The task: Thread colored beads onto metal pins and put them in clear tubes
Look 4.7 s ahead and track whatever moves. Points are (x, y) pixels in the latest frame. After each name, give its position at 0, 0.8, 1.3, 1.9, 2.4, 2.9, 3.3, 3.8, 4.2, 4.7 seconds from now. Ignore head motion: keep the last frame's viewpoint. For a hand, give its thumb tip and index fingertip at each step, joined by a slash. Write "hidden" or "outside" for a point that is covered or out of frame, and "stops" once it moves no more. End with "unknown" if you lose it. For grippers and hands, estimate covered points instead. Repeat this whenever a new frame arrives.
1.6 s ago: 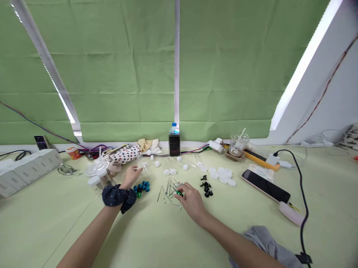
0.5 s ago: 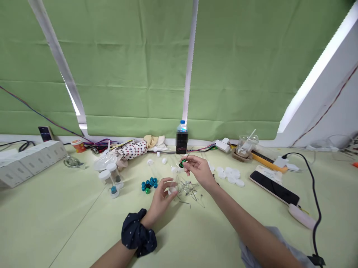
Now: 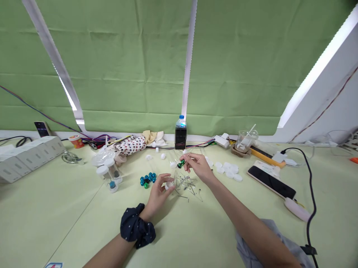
metal pin with green beads: (181, 164) (180, 167) (177, 168) (176, 172) (176, 172) (175, 174) (174, 176) (175, 176) (172, 177) (170, 177)
right hand: (185, 156)/(180, 161) (184, 159)/(183, 154) (184, 159)/(183, 160) (184, 162)/(185, 164) (185, 162)/(187, 164) (187, 160)/(190, 163) (186, 163)/(188, 165) (190, 164)/(189, 163) (186, 162)/(185, 164) (183, 176)/(185, 176)

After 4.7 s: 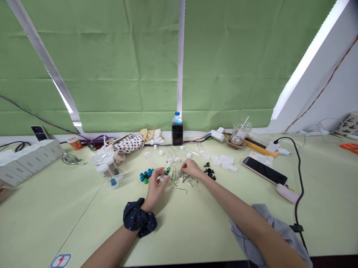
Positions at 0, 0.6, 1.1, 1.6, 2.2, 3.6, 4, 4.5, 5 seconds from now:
clear plastic tube: (167, 170) (167, 171) (171, 172) (172, 172) (168, 169) (173, 169) stops
white tube cap: hidden hidden hidden hidden (213, 158) (183, 150) (181, 154) (183, 156) (185, 159)
thin metal pin: (180, 171) (182, 162) (178, 162) (177, 165) hidden hidden hidden hidden hidden
left hand: (168, 176)/(165, 169) (168, 177)/(165, 169) (172, 179)/(170, 170) (172, 179)/(171, 171) (170, 177)/(167, 169) (172, 178)/(172, 170) stops
right hand: (181, 170)/(182, 170) (185, 161)/(184, 163) (183, 157)/(181, 159) (181, 158)/(181, 157) (213, 159)/(212, 156) (185, 152)/(189, 151) (183, 158)/(179, 151) (185, 162)/(180, 155) (187, 165)/(181, 158)

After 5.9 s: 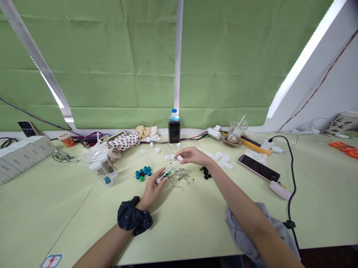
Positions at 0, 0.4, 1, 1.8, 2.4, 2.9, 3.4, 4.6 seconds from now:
metal pin with green beads: (168, 174) (169, 175) (166, 175) (134, 157) (124, 158) stops
clear plastic tube: (169, 170) (169, 170) (167, 170) (132, 154) (121, 154) stops
white tube cap: (180, 159) (179, 159) (177, 159) (129, 146) (118, 147) stops
left hand: (167, 178)/(166, 169) (167, 178)/(167, 169) (167, 177)/(166, 169) (138, 159)/(134, 154) (127, 160)/(122, 156) (127, 162)/(117, 157) (153, 156)/(155, 154) (150, 174)/(151, 171)
right hand: (182, 164)/(175, 158) (181, 165)/(175, 159) (178, 165)/(172, 159) (178, 153)/(176, 148) (181, 158)/(180, 156) (183, 158)/(182, 156) (183, 162)/(181, 161) (166, 178)/(168, 176)

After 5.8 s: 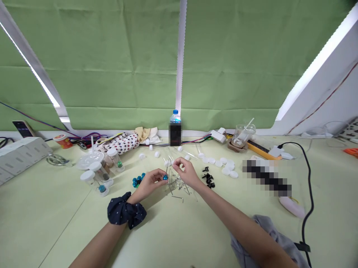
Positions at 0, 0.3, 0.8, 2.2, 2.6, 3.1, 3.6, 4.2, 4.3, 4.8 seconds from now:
left hand: (168, 181)/(167, 177) (168, 181)/(168, 177) (168, 180)/(168, 175) (164, 175)/(166, 173) stops
right hand: (174, 165)/(174, 167) (173, 166)/(174, 167) (173, 167)/(173, 168) (185, 183)/(183, 183) (184, 185)/(183, 184) (185, 179)/(183, 179) (189, 176)/(186, 177) (180, 196)/(179, 199) stops

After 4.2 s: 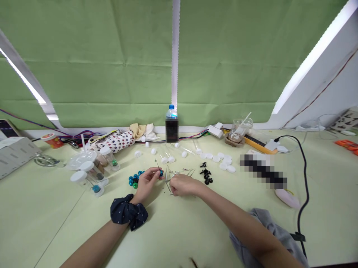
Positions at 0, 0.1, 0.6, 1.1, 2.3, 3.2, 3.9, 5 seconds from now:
right hand: (178, 193)/(177, 196) (178, 192)/(178, 196) (179, 193)/(176, 197) (178, 194)/(173, 187) (178, 201)/(175, 187) (179, 183)/(180, 183) (180, 164)/(178, 164) (182, 168)/(180, 169)

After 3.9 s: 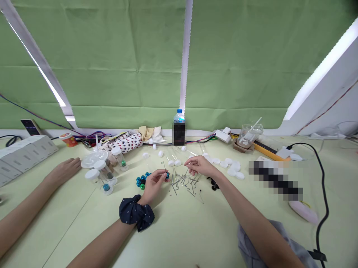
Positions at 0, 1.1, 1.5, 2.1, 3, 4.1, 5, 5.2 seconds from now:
right hand: (187, 167)/(185, 167) (189, 172)/(187, 172) (186, 176)/(183, 176) (186, 175)/(183, 176) (187, 175)/(183, 177) (184, 170)/(178, 171) (176, 173)/(169, 172) (175, 173)/(169, 173)

